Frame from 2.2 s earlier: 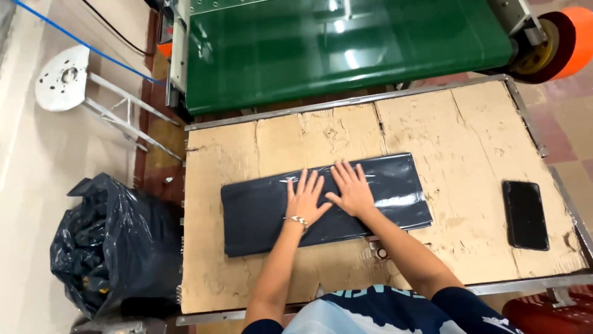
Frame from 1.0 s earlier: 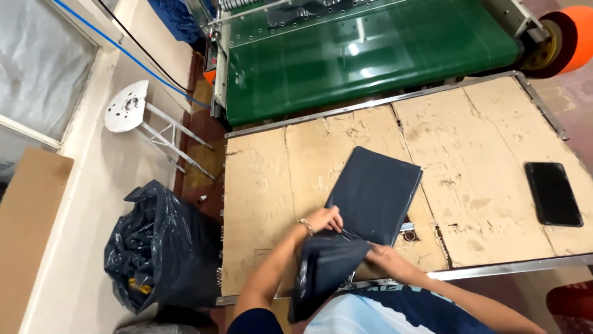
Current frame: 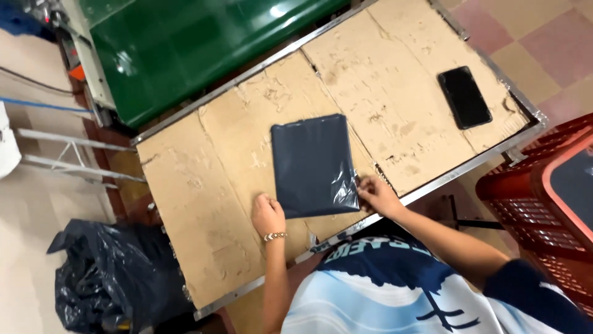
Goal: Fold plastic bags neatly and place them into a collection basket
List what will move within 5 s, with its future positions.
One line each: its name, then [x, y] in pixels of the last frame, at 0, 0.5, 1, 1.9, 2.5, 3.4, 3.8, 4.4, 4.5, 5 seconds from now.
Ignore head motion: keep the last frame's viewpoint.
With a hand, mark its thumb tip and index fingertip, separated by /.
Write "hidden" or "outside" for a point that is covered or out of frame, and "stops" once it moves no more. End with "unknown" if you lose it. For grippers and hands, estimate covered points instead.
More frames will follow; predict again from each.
black plastic bag: [314, 165] [331, 172] [500, 221] [568, 196] [558, 200] [567, 192] hidden hidden hidden hidden
left hand: [272, 198]/[269, 197] [309, 158]/[303, 154] [427, 219]/[416, 208] [435, 229]/[432, 224] [442, 226]/[440, 218] [404, 218]/[400, 209] [306, 221]/[303, 214] [236, 210]/[237, 210] [237, 201]/[236, 200] [240, 192]/[241, 192]
right hand: [356, 197]/[359, 191] [370, 190]/[375, 161] [563, 216]/[536, 200] outside outside/[582, 187] [535, 220]/[537, 187] unknown

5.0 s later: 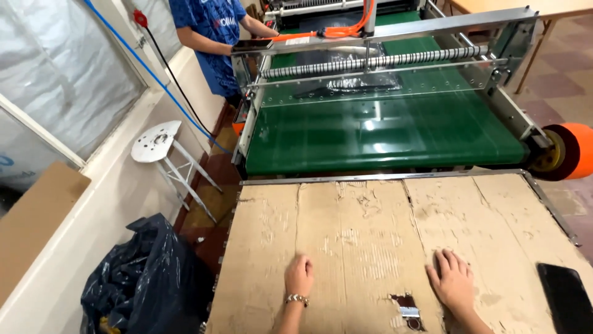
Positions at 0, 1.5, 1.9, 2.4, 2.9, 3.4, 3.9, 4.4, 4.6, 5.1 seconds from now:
black plastic bag: [347, 70] [347, 70] [347, 70] [347, 70] [347, 70] [347, 70] [336, 153] [327, 213] [347, 241] [343, 261]
left hand: [308, 262]/[309, 263] [371, 294]/[354, 261] [395, 299]/[385, 269] [403, 308]/[399, 293] [353, 233]/[349, 225] [327, 185]/[333, 188] [330, 186]/[332, 187] outside/[326, 333] outside outside
right hand: [426, 265]/[436, 248] [391, 274]/[408, 246] [372, 281]/[370, 255] [372, 305]/[359, 289] [426, 254]/[443, 238] [425, 256]/[438, 242] [437, 250]/[441, 244] [466, 249]/[451, 243] [473, 311]/[484, 295] outside/[458, 321]

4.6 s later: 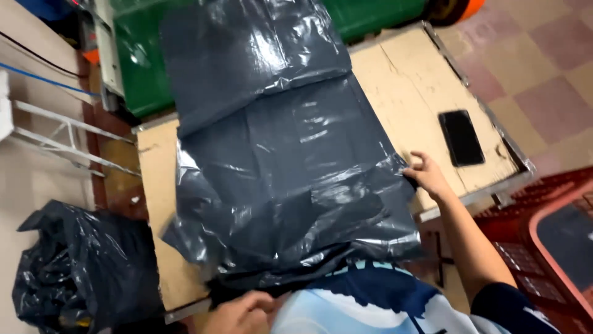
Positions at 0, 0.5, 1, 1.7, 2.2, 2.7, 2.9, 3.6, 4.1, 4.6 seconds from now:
black plastic bag: [283, 148] [305, 190] [323, 205] [332, 238] [353, 247] outside outside [274, 132] [273, 141] [272, 124]
left hand: [272, 309]/[275, 300] [377, 253]/[350, 227] [362, 223]/[356, 220] [373, 287]/[375, 290] [265, 285]/[261, 281] outside outside [225, 238]/[213, 248] [213, 252]/[205, 252] [243, 209]/[220, 196]
right hand: [400, 168]/[407, 152] [391, 197]/[390, 182] [396, 221]/[390, 213] [390, 200]/[393, 201] [442, 220]/[448, 208] [540, 281]/[527, 273] [509, 246]/[498, 243] [389, 163]/[396, 160] [401, 172]/[407, 163] [349, 166]/[354, 140]

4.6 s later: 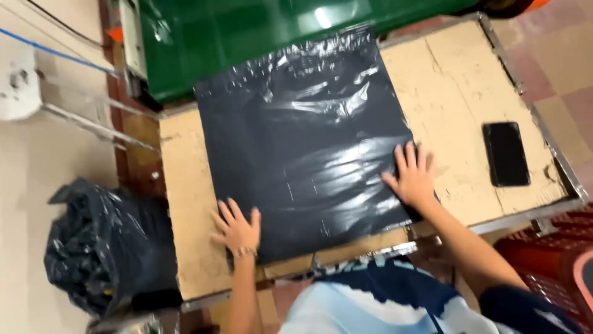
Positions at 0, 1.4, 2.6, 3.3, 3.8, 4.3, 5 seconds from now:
black plastic bag: [308, 148] [311, 149] [317, 177] [320, 160] [324, 175] [327, 179] [324, 180]
left hand: [264, 214]/[242, 199] [288, 131]/[279, 110] [280, 132]/[272, 114] [209, 127]/[202, 126] [227, 214]/[223, 218] [280, 224]/[269, 213] [321, 179]/[313, 157]
right hand: [378, 180]/[386, 153] [364, 70]/[368, 55] [318, 124]/[314, 100] [392, 74]/[396, 69] [418, 173]/[423, 172] [379, 201]/[383, 183] [310, 180]/[309, 151]

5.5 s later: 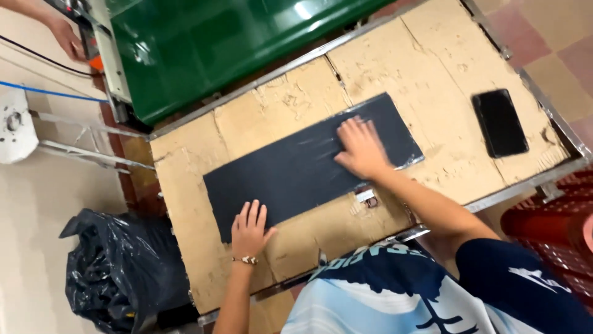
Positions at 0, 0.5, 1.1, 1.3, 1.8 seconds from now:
black plastic bag: [313, 167] [334, 195] [356, 162] stops
left hand: [276, 226]/[263, 205] [317, 201]/[318, 205] [307, 173]/[302, 177] [312, 168]/[305, 176] [347, 188]/[338, 165]
right hand: [335, 158]/[339, 127] [331, 241]/[323, 231] [367, 205]/[365, 199] [376, 205]/[379, 206] [354, 218]/[353, 183]

